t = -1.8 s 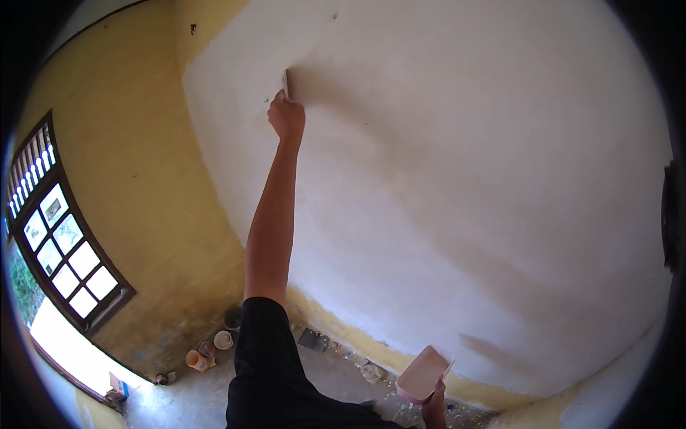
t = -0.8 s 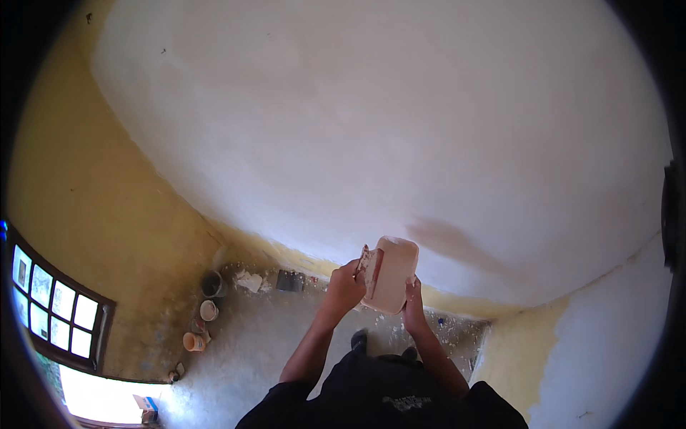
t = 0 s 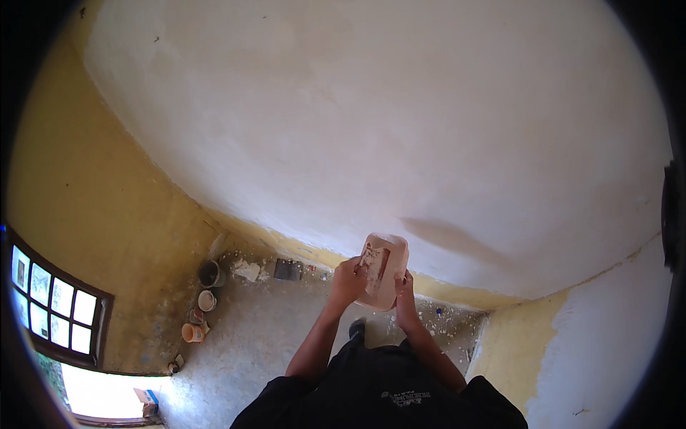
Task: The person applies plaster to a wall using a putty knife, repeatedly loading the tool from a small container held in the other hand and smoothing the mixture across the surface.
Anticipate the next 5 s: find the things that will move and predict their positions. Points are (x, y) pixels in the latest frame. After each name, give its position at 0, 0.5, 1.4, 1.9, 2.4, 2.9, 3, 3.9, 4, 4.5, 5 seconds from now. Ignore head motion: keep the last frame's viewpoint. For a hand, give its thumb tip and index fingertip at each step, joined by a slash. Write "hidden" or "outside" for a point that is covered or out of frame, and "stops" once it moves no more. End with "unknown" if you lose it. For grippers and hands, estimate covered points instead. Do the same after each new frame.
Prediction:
plaster-covered red putty knife: (374, 267) (344, 232) (223, 66) outside outside (235, 18) (240, 43) (285, 1) (309, 32) (263, 50) (175, 79)
pink plastic plaster container: (385, 270) (387, 267) (397, 271) (399, 273) (401, 274) (406, 274) (401, 273) stops
left hand: (362, 269)/(363, 260) (326, 245)/(334, 236) (226, 95)/(222, 77) outside (212, 20)/(207, 2) (237, 55)/(237, 25) (230, 80)/(231, 52) (284, 49)/(284, 10) (295, 75)/(298, 40) (272, 86)/(270, 59) (181, 89)/(178, 81)
right hand: (398, 272)/(398, 267) (405, 269)/(403, 264) (415, 270)/(409, 268) (416, 272)/(414, 270) (419, 271)/(414, 268) (424, 272)/(419, 270) (420, 271)/(414, 270) stops

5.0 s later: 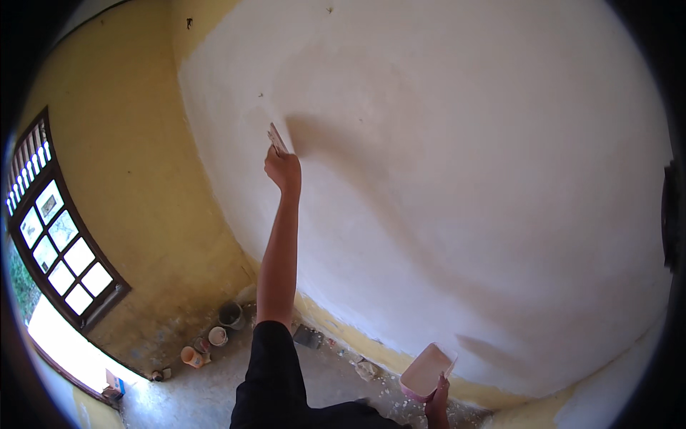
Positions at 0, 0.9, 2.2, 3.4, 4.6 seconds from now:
plaster-covered red putty knife: (278, 139) (325, 145) (342, 152) (361, 338) (371, 338)
pink plastic plaster container: (427, 372) (430, 373) (412, 368) (372, 350) (390, 346)
left hand: (282, 152)/(279, 142) (324, 172)/(319, 157) (337, 183)/(337, 163) (359, 348)/(358, 345) (358, 335)/(364, 331)
right hand: (444, 374)/(439, 372) (445, 377)/(438, 372) (429, 371)/(425, 368) (379, 353)/(380, 351) (400, 353)/(399, 349)

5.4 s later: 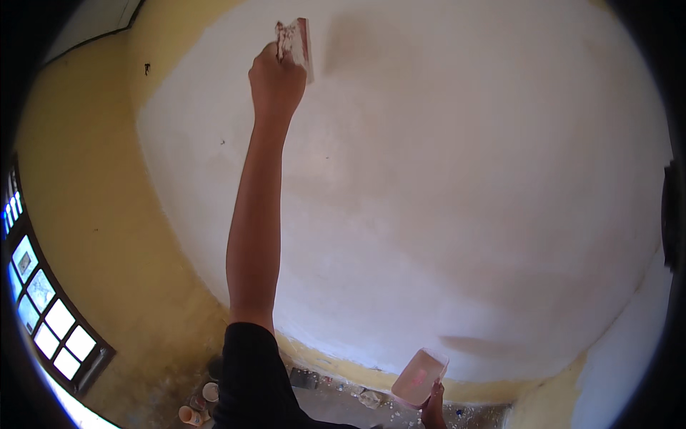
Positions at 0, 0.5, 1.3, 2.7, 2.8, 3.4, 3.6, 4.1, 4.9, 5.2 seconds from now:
plaster-covered red putty knife: (296, 45) (366, 60) (269, 47) (273, 47) (275, 43) (411, 70) (335, 60) (269, 62) (423, 319) (420, 344)
pink plastic plaster container: (419, 379) (431, 375) (429, 374) (432, 373) (432, 373) (426, 371) (425, 374) (434, 372) (428, 355) (426, 358)
left hand: (286, 60)/(287, 61) (354, 92)/(354, 65) (277, 54)/(277, 62) (285, 61)/(278, 61) (291, 61)/(282, 60) (383, 95)/(395, 70) (340, 95)/(345, 68) (281, 84)/(276, 71) (417, 319)/(414, 319) (427, 352)/(418, 349)
right hand: (439, 378)/(432, 376) (447, 370)/(436, 369) (447, 369)/(431, 371) (447, 369)/(438, 369) (447, 369)/(438, 369) (444, 366)/(435, 366) (443, 367)/(435, 367) (446, 366)/(439, 366) (447, 358)/(440, 356) (437, 361)/(436, 359)

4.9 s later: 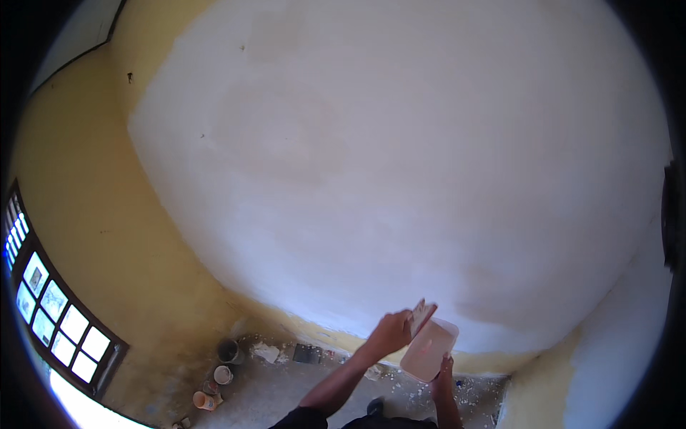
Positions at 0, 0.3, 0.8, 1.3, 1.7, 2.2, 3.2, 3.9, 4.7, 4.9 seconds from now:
plaster-covered red putty knife: (420, 317) (421, 339) (428, 344) (429, 358) (433, 344) (457, 334) (506, 350) (495, 349) (451, 183) (478, 226)
pink plastic plaster container: (430, 350) (428, 352) (436, 362) (441, 358) (453, 352) (457, 352) (502, 346) (500, 348) (509, 344) (509, 343)
left hand: (413, 317)/(410, 317) (427, 348)/(418, 344) (422, 352)/(421, 351) (422, 356)/(426, 354) (423, 345)/(429, 338) (453, 349)/(454, 339) (506, 349)/(498, 349) (486, 353)/(488, 351) (466, 213)/(460, 190) (482, 250)/(482, 227)
right hand: (449, 354)/(442, 351) (438, 357)/(438, 353) (447, 365)/(446, 363) (451, 364)/(453, 360) (464, 361)/(462, 356) (469, 360)/(471, 352) (519, 347)/(515, 342) (515, 346)/(509, 343) (528, 341)/(520, 339) (529, 341)/(521, 339)

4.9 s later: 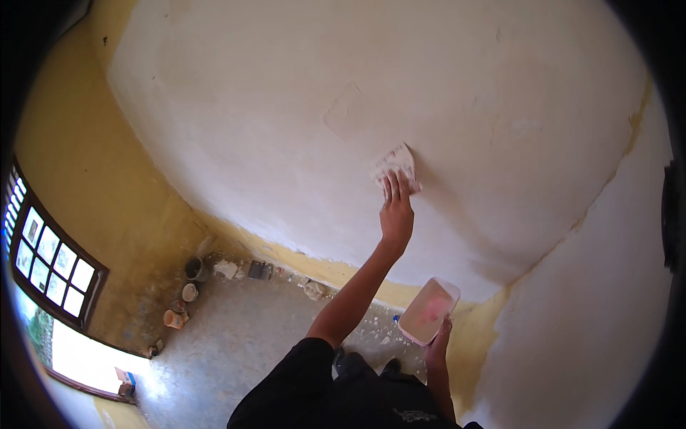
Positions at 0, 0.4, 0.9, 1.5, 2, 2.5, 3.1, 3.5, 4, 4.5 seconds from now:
plaster-covered red putty knife: (396, 169) (312, 151) (444, 138) (392, 212) (341, 141) (404, 179) (355, 214) (431, 176) (393, 190) (343, 198)
left hand: (399, 197)/(399, 171) (324, 161)/(324, 162) (430, 168)/(432, 148) (390, 230)/(392, 213) (360, 158)/(358, 154) (403, 203)/(401, 183) (361, 225)/(359, 216) (437, 203)/(433, 185) (404, 210)/(399, 194) (355, 206)/(355, 201)

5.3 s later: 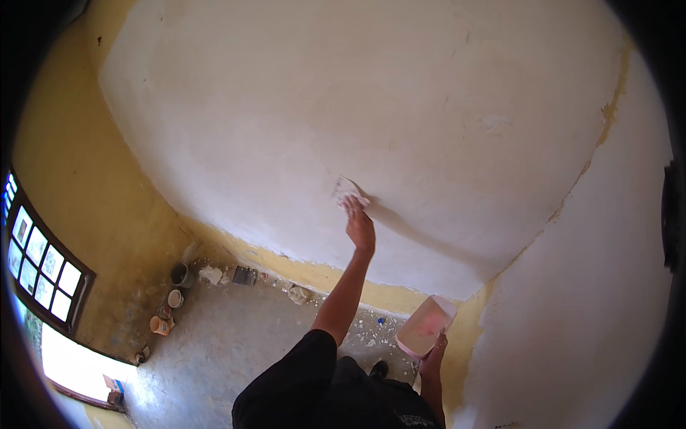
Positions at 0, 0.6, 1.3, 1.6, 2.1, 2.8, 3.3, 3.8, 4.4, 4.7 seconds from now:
plaster-covered red putty knife: (348, 192) (329, 183) (407, 295) (412, 305) (416, 323) (395, 313) (325, 176) (365, 234) (367, 209) (345, 221)
pink plastic plaster container: (426, 327) (428, 325) (423, 313) (415, 311) (414, 316) (417, 318) (425, 322) (431, 327) stops
left hand: (360, 214)/(354, 197) (340, 192)/(341, 191) (399, 294)/(402, 290) (415, 318)/(407, 319) (410, 322)/(411, 318) (382, 314)/(388, 308) (335, 202)/(331, 188) (360, 254)/(361, 236) (365, 232)/(372, 209) (347, 242)/(345, 223)
right hand: (444, 330)/(436, 323) (445, 328)/(439, 323) (441, 320)/(439, 314) (428, 319)/(432, 313) (427, 322)/(431, 316) (433, 325)/(429, 319) (442, 325)/(437, 321) (449, 330)/(442, 324) stops

